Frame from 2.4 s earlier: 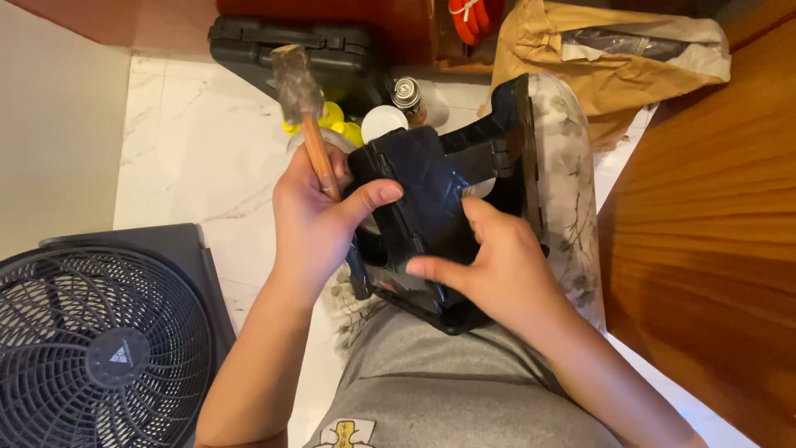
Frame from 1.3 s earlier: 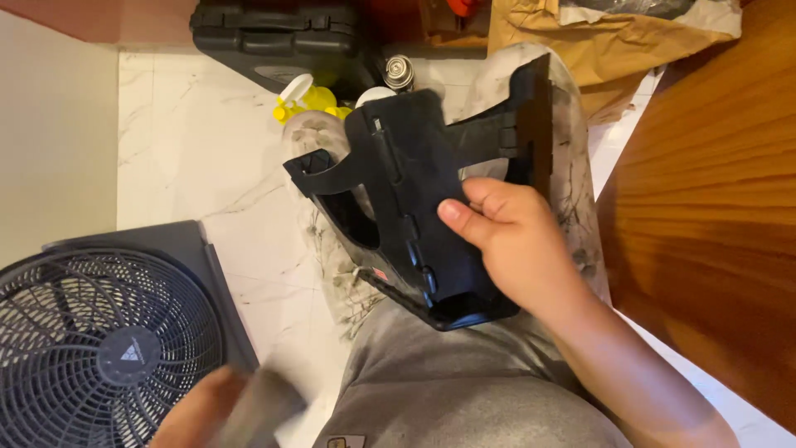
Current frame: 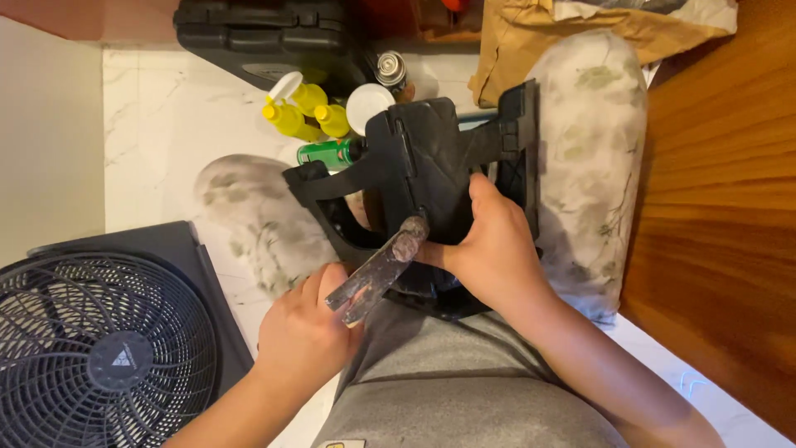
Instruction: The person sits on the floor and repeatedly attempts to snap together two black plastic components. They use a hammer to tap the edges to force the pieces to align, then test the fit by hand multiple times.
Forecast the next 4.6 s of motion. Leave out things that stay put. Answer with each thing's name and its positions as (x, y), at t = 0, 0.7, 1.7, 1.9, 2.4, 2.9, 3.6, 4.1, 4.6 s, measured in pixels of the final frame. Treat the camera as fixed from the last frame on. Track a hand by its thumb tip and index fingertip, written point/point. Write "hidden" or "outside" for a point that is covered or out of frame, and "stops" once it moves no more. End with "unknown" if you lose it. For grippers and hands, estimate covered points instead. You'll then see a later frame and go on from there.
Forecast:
claw hammer with wooden handle: (367, 284) (369, 293) (320, 301) (326, 241) (348, 233) (315, 247) (244, 362) (357, 322) (285, 358)
black plastic quilted side panel: (442, 180) (430, 186) (430, 198) (434, 191) (440, 184) (436, 184) (458, 164) stops
left hand: (351, 317)/(346, 287) (351, 321)/(339, 292) (340, 313)/(327, 306) (395, 281)/(346, 273) (427, 272)/(369, 245) (333, 268)/(334, 275) (302, 361)/(298, 319) (357, 338)/(345, 309) (288, 340)/(289, 327)
right hand: (413, 250)/(452, 204) (381, 253)/(455, 233) (428, 294)/(464, 209) (436, 283)/(450, 218) (437, 250)/(448, 198) (449, 290)/(468, 214) (432, 280)/(465, 226) (431, 287)/(455, 204) (429, 285)/(446, 205)

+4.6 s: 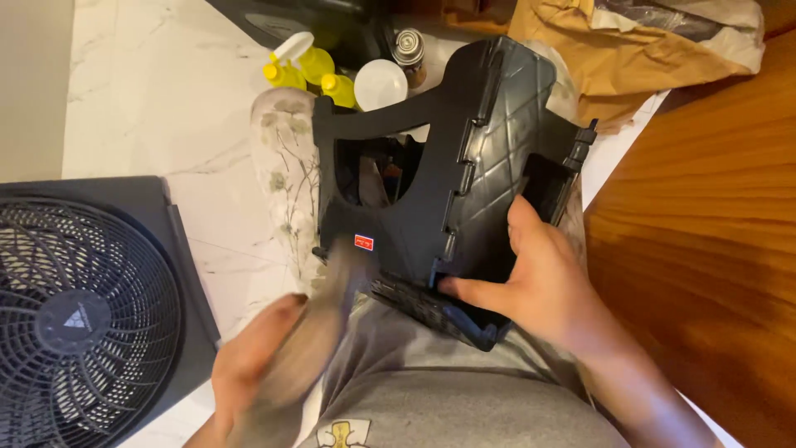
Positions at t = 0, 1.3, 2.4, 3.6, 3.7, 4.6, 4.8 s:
claw hammer with wooden handle: (298, 355) (256, 250) (207, 270) (368, 346) (297, 391) (397, 321) (382, 349)
black plastic folding stool body: (410, 199) (380, 125) (374, 219) (399, 202) (400, 198) (392, 199) (392, 199)
black plastic quilted side panel: (504, 162) (463, 134) (453, 167) (484, 148) (482, 147) (477, 148) (473, 154)
left hand: (304, 337)/(302, 320) (267, 262)/(295, 260) (230, 291)/(260, 283) (384, 324)/(375, 320) (371, 324)/(365, 319) (387, 330)/(382, 305) (384, 320)/(387, 295)
right hand: (451, 288)/(477, 206) (385, 231)/(427, 204) (463, 194)/(455, 203) (492, 170)/(500, 194) (492, 170)/(500, 194) (480, 166)/(500, 197) (480, 174)/(501, 202)

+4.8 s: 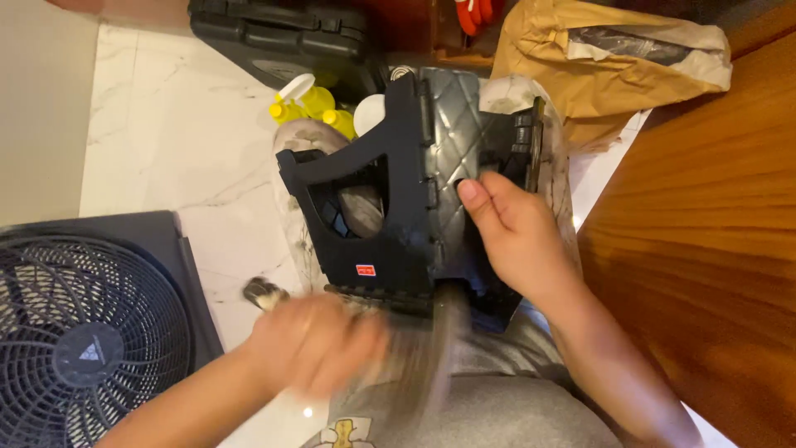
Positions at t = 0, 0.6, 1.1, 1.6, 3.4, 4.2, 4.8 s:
claw hammer with wooden handle: (379, 348) (376, 300) (372, 303) (367, 289) hidden hidden hidden
black plastic folding stool body: (386, 212) (386, 207) (386, 203) (383, 194) (387, 224) (380, 179) (364, 167)
black plastic quilted side panel: (458, 168) (453, 158) (450, 157) (448, 153) (451, 161) (463, 159) (447, 136)
left hand: (380, 322)/(383, 297) (368, 303)/(361, 289) (360, 300)/(354, 287) (355, 293)/(352, 273) unknown
right hand: (464, 185)/(486, 211) (467, 173)/(481, 200) (467, 171)/(476, 196) (464, 165)/(478, 196) (459, 198)/(496, 214) (430, 261)/(459, 187) (431, 252)/(448, 171)

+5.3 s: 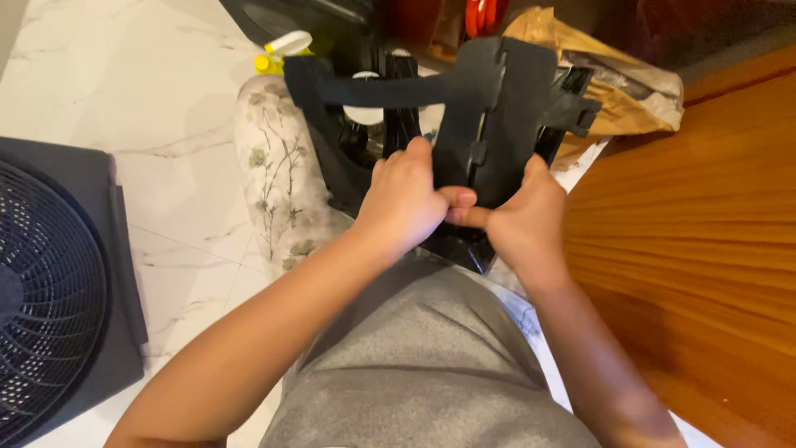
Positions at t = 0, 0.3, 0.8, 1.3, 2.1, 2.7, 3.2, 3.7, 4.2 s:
black plastic folding stool body: (404, 143) (411, 152) (410, 128) (409, 128) (424, 120) (418, 123) (424, 118) (430, 113) (422, 138)
black plastic quilted side panel: (516, 124) (537, 129) (506, 131) (535, 100) (544, 116) (540, 95) (564, 89) (536, 110) (527, 134)
left hand: (471, 197)/(426, 166) (489, 191)/(447, 149) (461, 209)/(464, 145) (484, 168)/(449, 136) (502, 149)/(479, 132) (498, 138)/(453, 135) (508, 118)/(468, 115) (495, 134)/(476, 118) (483, 154)/(453, 144)
right hand: (449, 212)/(492, 165) (472, 200)/(516, 157) (452, 220)/(494, 156) (473, 177)/(533, 149) (472, 195)/(528, 140) (474, 152)/(528, 130) (494, 136)/(542, 113) (489, 178)/(520, 134) (496, 180)/(526, 172)

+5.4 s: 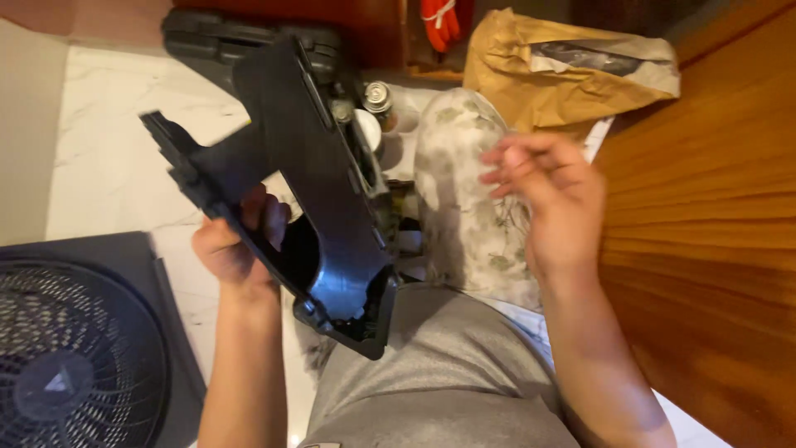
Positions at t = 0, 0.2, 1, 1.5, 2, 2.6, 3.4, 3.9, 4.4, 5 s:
black plastic folding stool body: (342, 199) (344, 193) (366, 202) (355, 226) (387, 205) (394, 190) (393, 211) (392, 202) (390, 199) (398, 194)
black plastic quilted side panel: (305, 168) (300, 174) (325, 201) (309, 213) (449, 190) (498, 178) (489, 194) (499, 178) (497, 190) (569, 191)
left hand: (228, 221)/(234, 192) (223, 218)/(235, 196) (240, 199)/(264, 191) (265, 193)/(293, 196) (414, 190)/(414, 166) (466, 180)/(428, 182) (447, 151)/(425, 133) (460, 138)/(428, 134) (471, 150)/(432, 135) (417, 145)/(406, 138)
right hand: (512, 150)/(505, 144) (456, 175)/(448, 164) (413, 124)/(379, 123) (343, 126)/(323, 128) (484, 106)/(492, 95) (450, 132)/(506, 78) (456, 129)/(492, 108) (456, 168)/(512, 104) (448, 179)/(492, 112) outside/(611, 155)

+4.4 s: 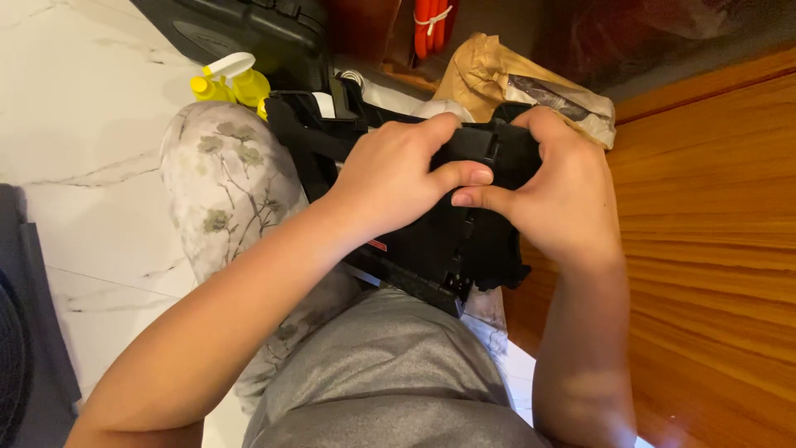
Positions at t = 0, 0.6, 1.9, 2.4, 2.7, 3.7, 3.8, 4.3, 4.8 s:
black plastic folding stool body: (392, 205) (404, 202) (381, 226) (381, 226) (403, 218) (393, 213) (376, 223) (354, 241) (372, 237)
black plastic quilted side panel: (500, 218) (572, 233) (377, 136) (414, 157) (592, 198) (603, 174) (571, 168) (489, 193) (503, 179)
left hand: (485, 176)/(443, 152) (437, 159)/(421, 149) (420, 238)/(355, 182) (287, 205)/(281, 194) (340, 198)/(323, 182) (454, 213)/(434, 207) (462, 217)/(437, 209) (448, 251)/(420, 226) (453, 249)/(429, 232)
right hand: (457, 199)/(509, 146) (784, 128)/(618, 211) (398, 1)/(353, 39) (418, 162)/(424, 124) (585, 218)/(624, 179) (580, 192)/(636, 144) (551, 178)/(619, 102) (479, 139)/(508, 42) (493, 120)/(525, 57)

